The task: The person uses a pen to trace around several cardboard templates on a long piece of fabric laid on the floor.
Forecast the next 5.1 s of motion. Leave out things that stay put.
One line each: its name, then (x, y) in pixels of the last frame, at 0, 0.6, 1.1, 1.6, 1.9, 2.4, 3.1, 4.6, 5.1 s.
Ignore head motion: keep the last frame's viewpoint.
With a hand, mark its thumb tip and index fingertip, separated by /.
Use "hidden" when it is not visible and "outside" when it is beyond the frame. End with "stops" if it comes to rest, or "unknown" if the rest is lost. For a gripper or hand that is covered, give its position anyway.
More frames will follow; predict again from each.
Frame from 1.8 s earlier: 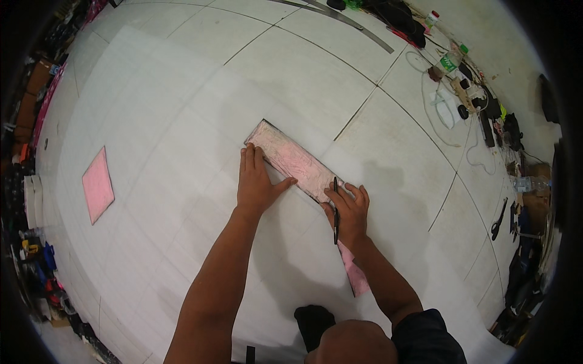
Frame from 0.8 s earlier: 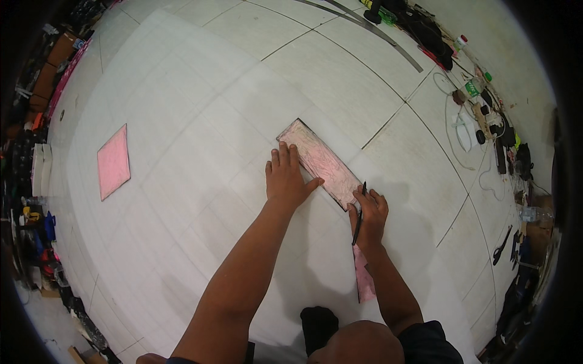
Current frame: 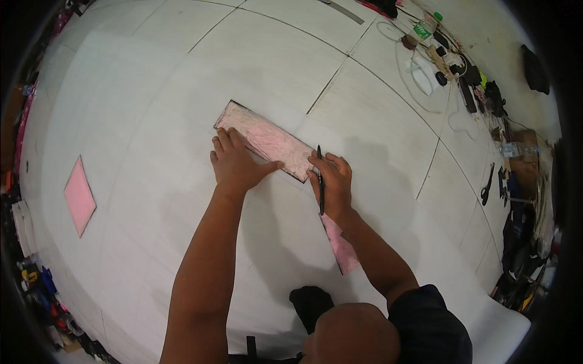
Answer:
long pink cardboard template: (267, 142) (264, 140) (266, 143) (266, 143) (266, 143) (266, 143) (266, 143) (273, 143) (284, 119)
black pen: (322, 180) (319, 181) (338, 169) (327, 167) (326, 164) (354, 131) (243, 99) (347, 163) (350, 164)
left hand: (278, 166)/(227, 129) (275, 168)/(226, 128) (274, 169)/(238, 121) (274, 169)/(239, 122) (274, 169)/(238, 122) (274, 169)/(238, 123) (276, 170)/(237, 121) (280, 168)/(250, 129) (295, 143)/(258, 105)
right hand: (310, 174)/(311, 159) (308, 175)/(309, 159) (325, 163)/(324, 149) (310, 180)/(310, 174) (312, 175)/(312, 170) (332, 136)/(330, 132) (237, 102)/(236, 98) (337, 153)/(336, 144) (341, 153)/(341, 144)

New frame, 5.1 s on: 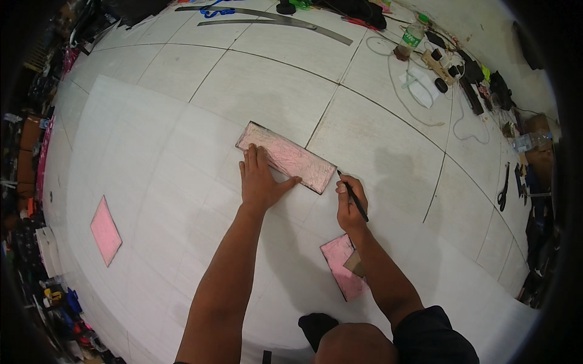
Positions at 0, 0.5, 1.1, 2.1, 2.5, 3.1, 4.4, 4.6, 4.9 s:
long pink cardboard template: (286, 157) (283, 157) (284, 155) (282, 157) (282, 156) (248, 299) (256, 322) stops
black pen: (353, 196) (353, 195) (360, 181) (338, 161) (368, 189) (304, 226) (307, 308) stops
left hand: (298, 180)/(259, 147) (294, 180)/(255, 148) (293, 177)/(254, 146) (291, 178)/(254, 146) (292, 178)/(261, 144) (251, 314)/(232, 298) (198, 358)/(187, 354) (200, 354)/(189, 348) (201, 352)/(189, 344)
right hand: (342, 186)/(342, 177) (341, 186)/(341, 178) (339, 182)/(338, 179) (327, 174)/(335, 174) (350, 182)/(349, 177) (293, 228)/(292, 221) (308, 317)/(310, 314) stops

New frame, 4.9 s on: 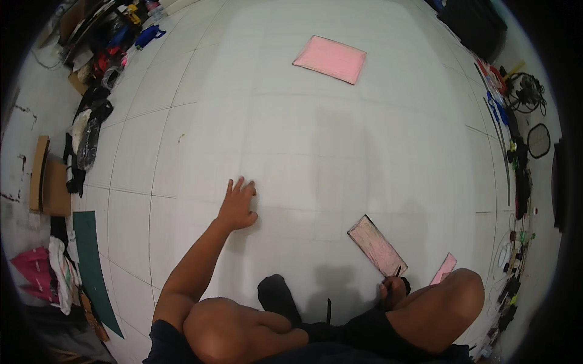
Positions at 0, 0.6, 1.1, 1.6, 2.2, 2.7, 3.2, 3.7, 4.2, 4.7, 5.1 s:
long pink cardboard template: (378, 248) (378, 248) (378, 248) (378, 248) (378, 248) (378, 248) (378, 248) (378, 248) (377, 252) (366, 246) (376, 240)
black pen: (394, 281) (390, 283) (388, 284) (380, 286) (377, 291) (376, 294) (375, 294) (376, 294) (377, 291) (384, 262) (399, 235)
left hand: (246, 212)/(248, 192) (273, 218)/(280, 200) (300, 228)/(312, 212) (320, 219)/(330, 207) (371, 217)/(378, 206) (405, 233)/(408, 218) (423, 224)/(428, 213) (440, 227)/(447, 216) (433, 219)/(443, 215) (191, 234)/(187, 223) (204, 280)/(188, 274)
right hand: (381, 286)/(386, 284) (379, 288)/(383, 285) (377, 289)/(382, 286) (370, 290)/(375, 287) (371, 294)/(375, 292) (370, 296)/(375, 293) (369, 297)/(374, 293) (370, 298)/(375, 294) (370, 294)/(376, 288) (374, 267)/(384, 259) (392, 242)/(395, 237)

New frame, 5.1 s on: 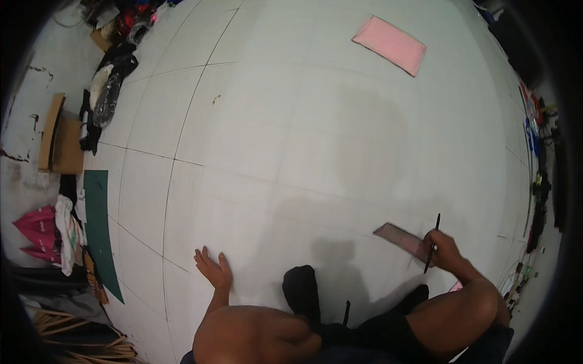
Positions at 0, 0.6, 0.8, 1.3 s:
long pink cardboard template: (408, 243) (325, 173) (306, 215) (404, 270)
black pen: (432, 243) (352, 182) (325, 218) (414, 284)
left hand: (221, 257)/(203, 249) (229, 262)/(210, 256) (221, 254)/(202, 249) (205, 231)/(195, 224)
right hand: (424, 248)/(427, 244) (342, 190)/(340, 185) (322, 222)/(320, 217) (409, 285)/(413, 283)

